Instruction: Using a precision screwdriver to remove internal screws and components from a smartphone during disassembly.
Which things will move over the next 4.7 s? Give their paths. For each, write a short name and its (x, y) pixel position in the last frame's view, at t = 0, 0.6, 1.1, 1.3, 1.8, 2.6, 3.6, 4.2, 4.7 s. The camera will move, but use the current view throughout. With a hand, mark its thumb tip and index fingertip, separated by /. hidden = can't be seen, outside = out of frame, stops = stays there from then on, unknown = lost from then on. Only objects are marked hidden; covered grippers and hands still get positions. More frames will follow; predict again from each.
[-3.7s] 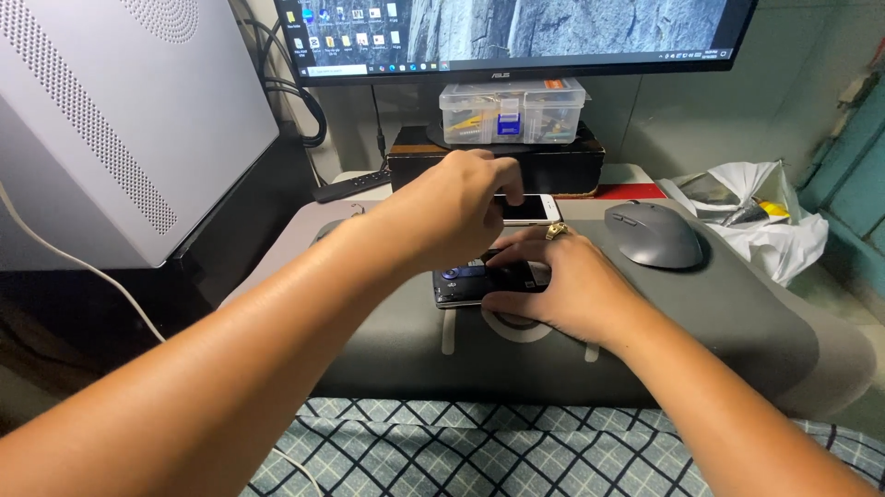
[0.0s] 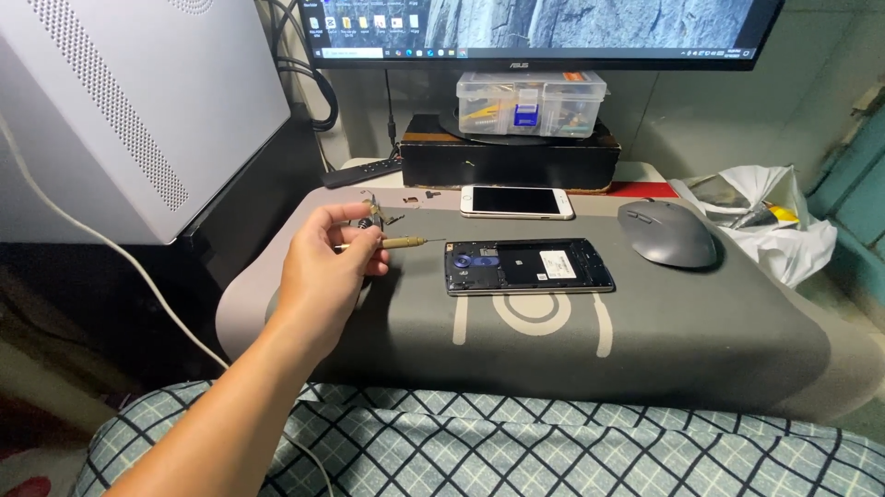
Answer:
gold precision screwdriver: (391, 243) (370, 244) (376, 240) (423, 231) (453, 240) (459, 248) (454, 218) (468, 218) (474, 221)
left hand: (372, 230)/(365, 211) (344, 236)/(343, 219) (357, 232)/(351, 211) (409, 223)/(411, 201) (440, 230)/(445, 206) (447, 234)/(451, 211) (449, 196)/(472, 167) (473, 189)/(495, 186) (483, 190)/(502, 193)

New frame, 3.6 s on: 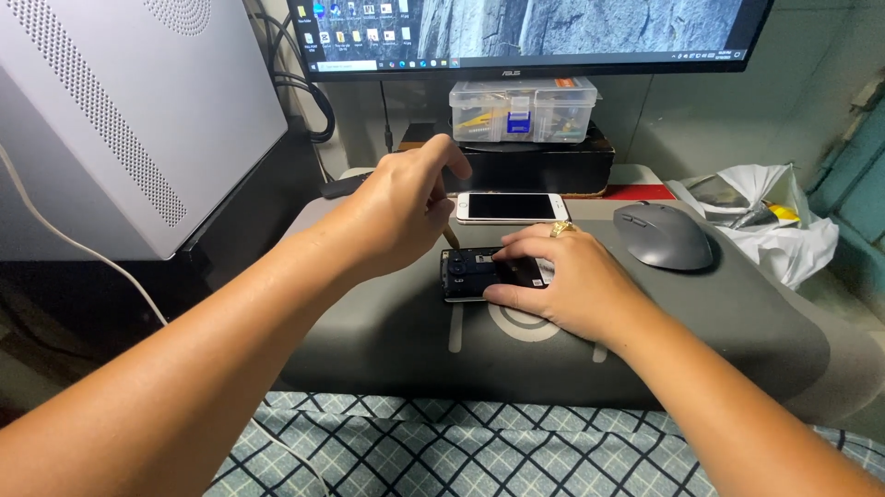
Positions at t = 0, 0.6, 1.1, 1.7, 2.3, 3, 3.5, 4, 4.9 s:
gold precision screwdriver: (445, 225) (459, 225) (465, 228) (463, 231) (462, 230) (456, 228) (463, 239) (427, 216) (392, 305)
black smartphone with open back: (520, 273) (523, 275) (523, 275) (522, 274) (522, 275) (522, 273) (522, 273) (521, 273) (512, 297)
left hand: (439, 204)/(461, 175) (462, 197)/(485, 193) (473, 197)/(492, 200) (474, 192)/(498, 196) (476, 194)/(495, 190) (460, 198)/(487, 193) (468, 198)/(494, 198) (414, 203)/(435, 179) (398, 253)/(422, 227)
right hand: (484, 294)/(497, 262) (481, 293)/(497, 262) (484, 293)/(501, 261) (483, 292)/(500, 261) (482, 292)/(497, 262) (482, 293)/(495, 262) (482, 293)/(497, 262) (488, 299)/(500, 260) (486, 275)/(478, 235)

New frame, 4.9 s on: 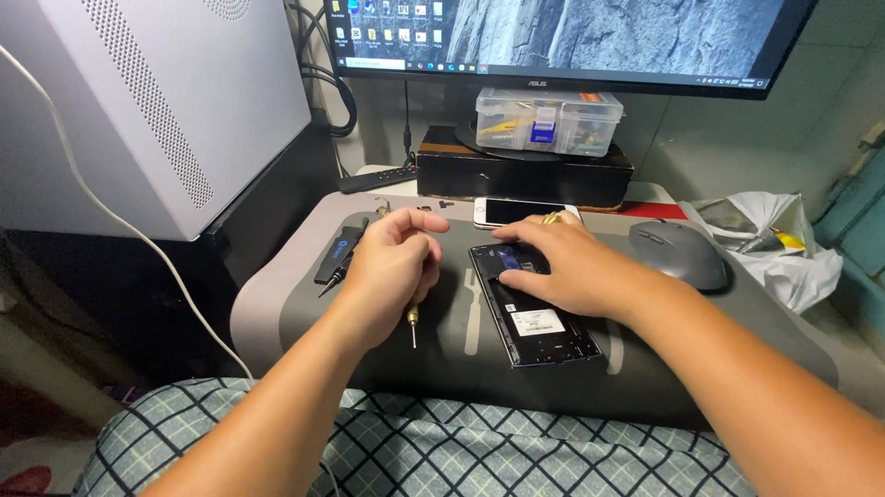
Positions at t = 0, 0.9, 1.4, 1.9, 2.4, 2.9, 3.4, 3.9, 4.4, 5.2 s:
gold precision screwdriver: (412, 304) (442, 268) (414, 245) (385, 219) (397, 223) (463, 249) (465, 253) stops
black smartphone with open back: (531, 304) (536, 286) (539, 286) stops
left hand: (421, 252)/(447, 228) (426, 251)/(437, 214) (415, 248)/(444, 194) (385, 223)/(391, 210) (391, 215)/(394, 199) (464, 250)/(455, 222) (468, 254)/(455, 224) (470, 258)/(459, 226) stops
right hand: (508, 279)/(500, 240) (490, 317)/(507, 261) (497, 289)/(508, 263) (509, 279)/(513, 262) (529, 263)/(519, 258) (520, 276)/(522, 256) (516, 272)/(519, 266) stops

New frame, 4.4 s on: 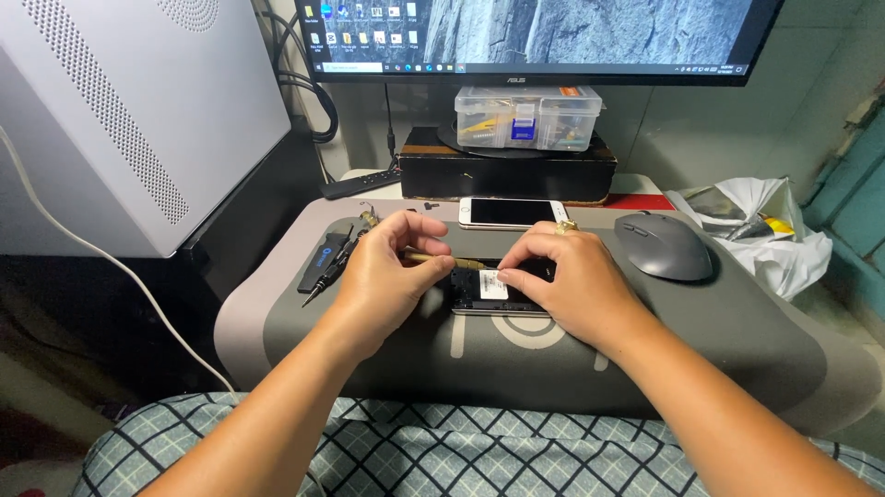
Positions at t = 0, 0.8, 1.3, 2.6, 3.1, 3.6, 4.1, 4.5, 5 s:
gold precision screwdriver: (449, 261) (451, 261) (427, 232) (463, 231) (455, 246) (457, 246) (465, 252) stops
left hand: (452, 263)/(440, 232) (452, 258)/(440, 235) (427, 220)/(432, 200) (460, 213)/(471, 200) (449, 233)/(451, 219) (453, 236)/(455, 220) (478, 250)/(464, 232) (454, 250)/(449, 246) (457, 252)/(453, 250)
right hand: (504, 275)/(503, 272) (504, 276)/(503, 273) (483, 307)/(486, 283) (495, 284)/(491, 266) (501, 277)/(499, 276) (497, 278)/(502, 280) (500, 276)/(508, 282) (502, 276)/(507, 278) (502, 276)/(506, 275)

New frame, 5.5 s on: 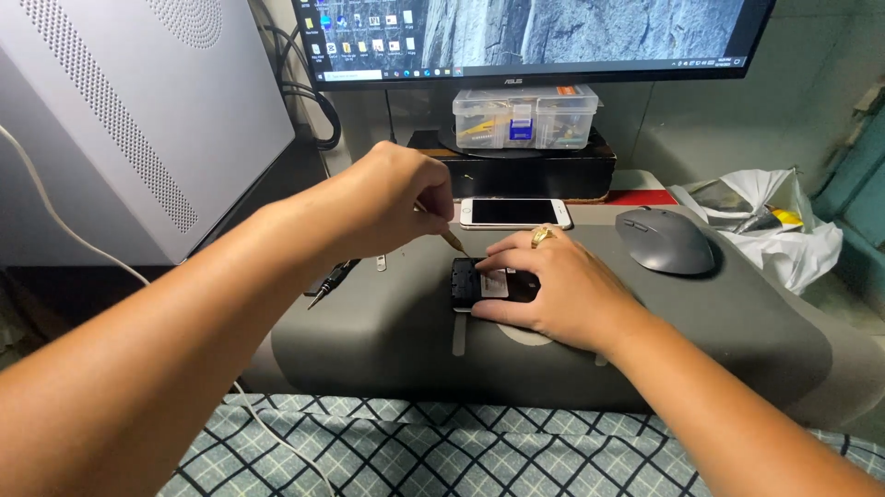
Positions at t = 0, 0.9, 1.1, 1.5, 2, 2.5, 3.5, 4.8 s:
gold precision screwdriver: (444, 231) (467, 232) (462, 235) (468, 247) (466, 246) (467, 253) hidden (463, 245)
left hand: (438, 228)/(441, 224) (463, 232)/(475, 226) (471, 234)/(472, 226) (478, 226)/(495, 218) (476, 211)/(492, 207) (471, 218)/(500, 207) (478, 224)/(505, 210) (471, 228)/(491, 212)

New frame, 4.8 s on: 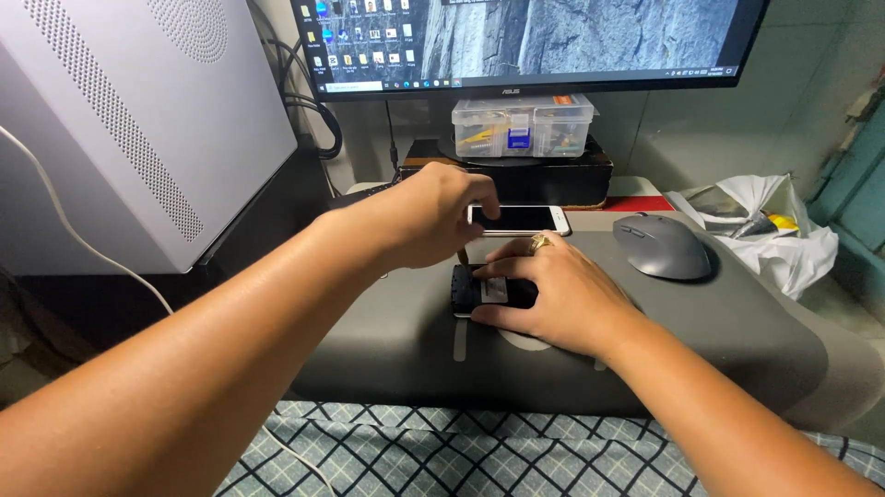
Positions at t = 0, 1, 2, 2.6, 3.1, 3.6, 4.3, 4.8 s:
gold precision screwdriver: (462, 251) (360, 248) (447, 265) (450, 267) (451, 268) (421, 254) (431, 242) (438, 245)
left hand: (470, 235)/(489, 219) (350, 233)/(358, 213) (434, 255)/(434, 228) (436, 255)/(437, 228) (436, 256)/(435, 233) (417, 239)/(426, 214) (430, 226)/(446, 202) (438, 226)/(458, 198)
right hand: (473, 317)/(482, 282) (476, 313)/(481, 286) (497, 282)/(497, 268) (501, 276)/(500, 274) (499, 280)/(498, 276) (476, 303)/(479, 278) (471, 321)/(483, 286) (473, 320)/(482, 286)

